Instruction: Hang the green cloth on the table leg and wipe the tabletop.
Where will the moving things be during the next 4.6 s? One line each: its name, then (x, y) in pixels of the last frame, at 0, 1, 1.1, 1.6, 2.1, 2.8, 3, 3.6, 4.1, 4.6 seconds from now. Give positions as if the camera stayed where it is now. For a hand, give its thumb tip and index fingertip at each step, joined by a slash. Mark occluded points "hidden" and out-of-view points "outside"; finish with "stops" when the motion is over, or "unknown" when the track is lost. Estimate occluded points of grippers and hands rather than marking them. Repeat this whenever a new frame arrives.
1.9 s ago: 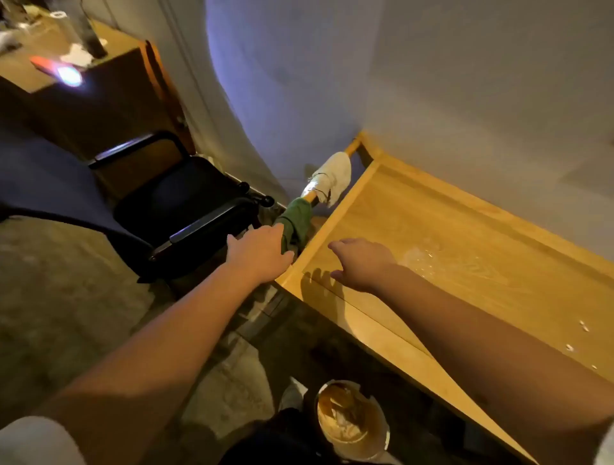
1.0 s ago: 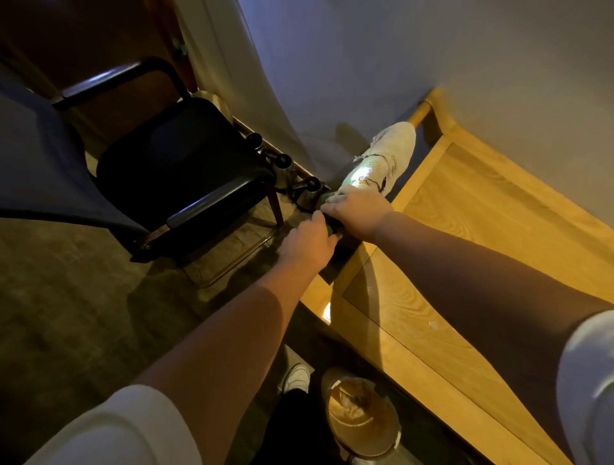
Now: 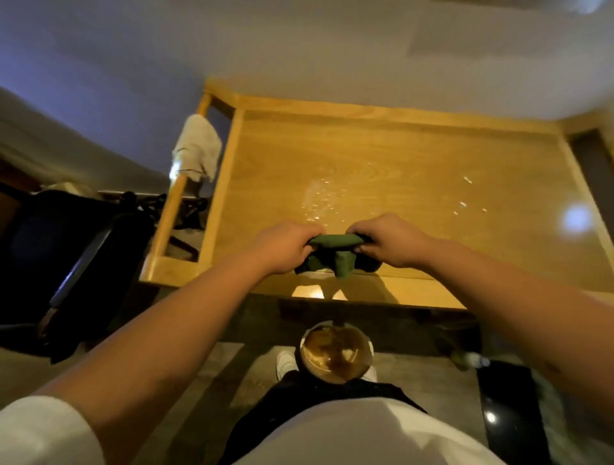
green cloth: (337, 251) (423, 281) stops
left hand: (312, 247)/(323, 243) (413, 315)/(411, 272) (417, 319)/(411, 273) (398, 334)/(395, 292) (381, 387)/(364, 340) (347, 409)/(326, 368) (338, 392)/(318, 363) (326, 371)/(320, 372) (328, 373)/(325, 373) (352, 408)/(341, 414)
right hand: (357, 248)/(348, 242) (442, 318)/(442, 274) (440, 324)/(444, 276) (434, 338)/(427, 290) (411, 403)/(411, 342) (380, 406)/(394, 383) (367, 389)/(382, 379) (352, 374)/(357, 377) (350, 371)/(353, 369) (377, 412)/(378, 410)

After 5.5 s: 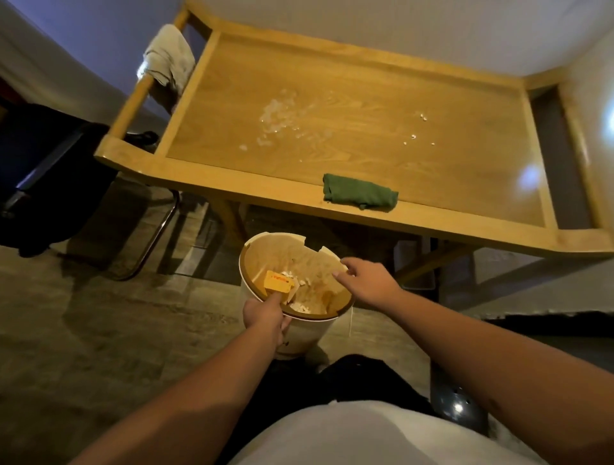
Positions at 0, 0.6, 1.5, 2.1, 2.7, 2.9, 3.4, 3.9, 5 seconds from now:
green cloth: (360, 193) (340, 190) (396, 184) (443, 133) (403, 145) (393, 155) (376, 187) (375, 207) (421, 111)
beige plastic waste bin: (296, 286) (324, 272) (369, 267) (367, 265) (355, 263) (353, 261) (360, 261) (364, 260) (365, 267)
left hand: (282, 292)/(274, 295) (323, 276)/(320, 283) (387, 265)/(385, 272) (386, 252)/(384, 259) (374, 249)/(373, 255) (374, 248)/(371, 253) (379, 248)/(372, 255) (380, 249)/(371, 258) (392, 249)/(388, 258)
right hand: (332, 270)/(340, 260) (356, 208)/(341, 178) (420, 191)/(402, 178) (445, 157)/(446, 129) (421, 165)/(408, 142) (414, 173)/(399, 153) (403, 203)/(383, 187) (405, 223)/(383, 210) (444, 121)/(430, 101)

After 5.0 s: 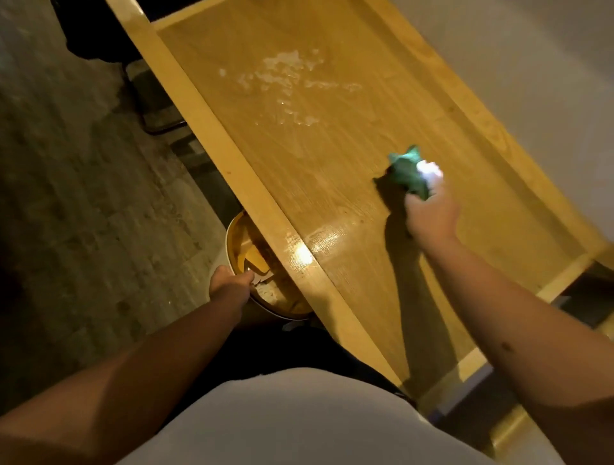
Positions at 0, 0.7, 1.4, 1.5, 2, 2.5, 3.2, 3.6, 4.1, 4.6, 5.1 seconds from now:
green cloth: (410, 172) (421, 161) (314, 173) (301, 178) (261, 206) (245, 234) (313, 193) (369, 162) (325, 109) (289, 106) (240, 114)
beige plastic waste bin: (261, 273) (261, 274) (243, 255) (242, 255) (235, 258) (227, 257) (230, 243) (218, 223) (202, 189) (192, 178) (195, 176)
left hand: (252, 270)/(242, 275) (250, 271)/(244, 273) (234, 253)/(225, 256) (233, 253)/(226, 256) (229, 257)/(220, 260) (225, 257)/(216, 259) (215, 249)/(205, 249) (205, 226)/(198, 227) (187, 186)/(178, 187) (178, 172)/(172, 173) (178, 167)/(172, 166)
right hand: (413, 199)/(420, 166) (392, 200)/(422, 159) (325, 211)/(316, 170) (314, 214)/(303, 175) (275, 238)/(263, 205) (261, 260)/(246, 235) (318, 206)/(321, 177) (350, 192)/(372, 160) (310, 141)/(327, 109) (289, 136)/(291, 107) (240, 142)/(241, 116)

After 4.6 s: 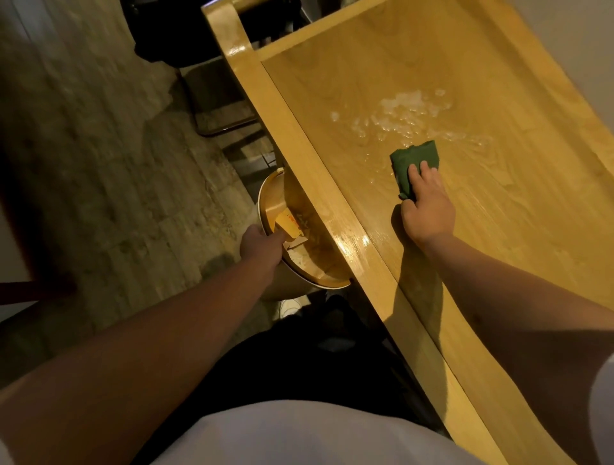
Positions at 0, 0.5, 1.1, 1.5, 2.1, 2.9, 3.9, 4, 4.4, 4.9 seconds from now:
green cloth: (413, 165) (358, 172) (308, 226) (404, 167) (493, 122) (382, 119) (289, 208) (299, 188) (438, 129) (432, 83)
beige plastic waste bin: (296, 238) (298, 235) (295, 238) (299, 231) (304, 231) (298, 228) (281, 223) (281, 220) (281, 214) (280, 209)
left hand: (282, 232)/(275, 231) (283, 226)/(272, 220) (284, 226)/(279, 222) (288, 222)/(274, 221) (291, 222)/(283, 221) (282, 218)/(273, 220) (266, 218)/(258, 216) (264, 215)/(256, 214) (265, 210)/(259, 208) (267, 212)/(258, 214)
right hand: (410, 199)/(414, 165) (356, 204)/(358, 173) (331, 248)/(309, 228) (416, 172)/(416, 145) (462, 149)/(495, 121) (378, 151)/(379, 124) (306, 218)/(290, 198) (316, 199)/(303, 176) (436, 149)/(457, 120) (413, 103)/(449, 76)

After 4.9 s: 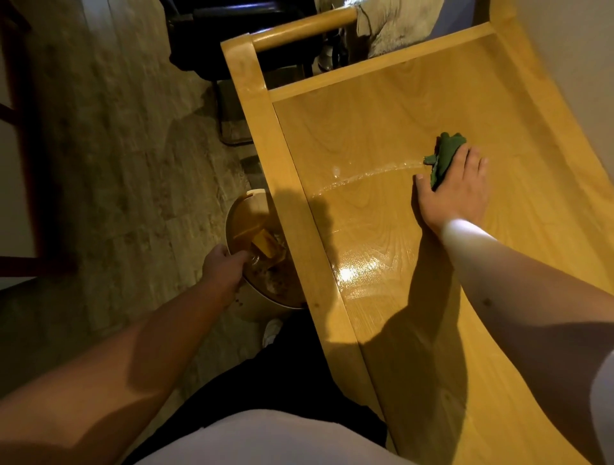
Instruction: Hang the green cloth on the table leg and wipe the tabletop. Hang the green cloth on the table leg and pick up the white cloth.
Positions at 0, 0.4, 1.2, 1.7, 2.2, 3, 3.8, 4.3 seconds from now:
green cloth: (446, 155) (410, 148) (304, 179) (237, 243) (260, 272) (229, 341) (269, 354) (267, 355)
beige plastic waste bin: (263, 255) (262, 254) (266, 250) (258, 247) (243, 250) (255, 283) (287, 299) (265, 303)
left hand: (248, 255)/(238, 257) (250, 256)/(241, 256) (244, 252)/(236, 252) (239, 254)/(231, 252) (212, 258)/(205, 260) (213, 281)/(212, 279) (262, 306)/(263, 304) (244, 312)/(244, 312)
right hand: (422, 173)/(466, 151) (386, 168)/(422, 139) (307, 198)/(309, 170) (253, 264)/(247, 234) (261, 263)/(258, 255) (230, 333)/(238, 326) (271, 351)/(279, 343) (270, 355)/(268, 347)

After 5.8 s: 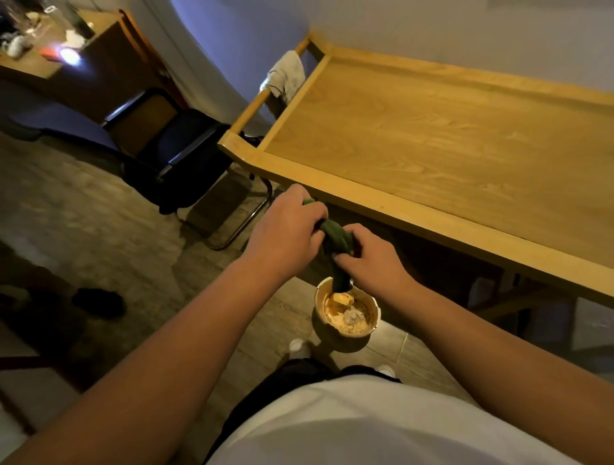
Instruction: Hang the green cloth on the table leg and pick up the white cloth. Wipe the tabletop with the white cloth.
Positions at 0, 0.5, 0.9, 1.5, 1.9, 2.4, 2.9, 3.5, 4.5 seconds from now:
green cloth: (335, 244) (236, 200) (184, 175) (201, 108) (222, 95) (252, 117) stops
white cloth: (285, 77) (285, 77) (285, 77) (285, 77) (285, 77) (285, 77) (285, 77) (285, 66) (288, 148)
left hand: (322, 230)/(323, 212) (217, 189)/(218, 186) (164, 159)/(162, 155) (180, 100)/(182, 94) (208, 86)/(208, 82) (243, 105)/(246, 106) (257, 103)/(267, 76) (266, 72)/(273, 68) (260, 170)/(281, 149)
right hand: (328, 255)/(332, 232) (271, 180)/(273, 183) (221, 177)/(221, 170) (234, 114)/(231, 113) (254, 97)/(252, 97) (275, 110)/(280, 112) (272, 100)/(292, 80) (291, 74)/(292, 67) (288, 172)/(295, 152)

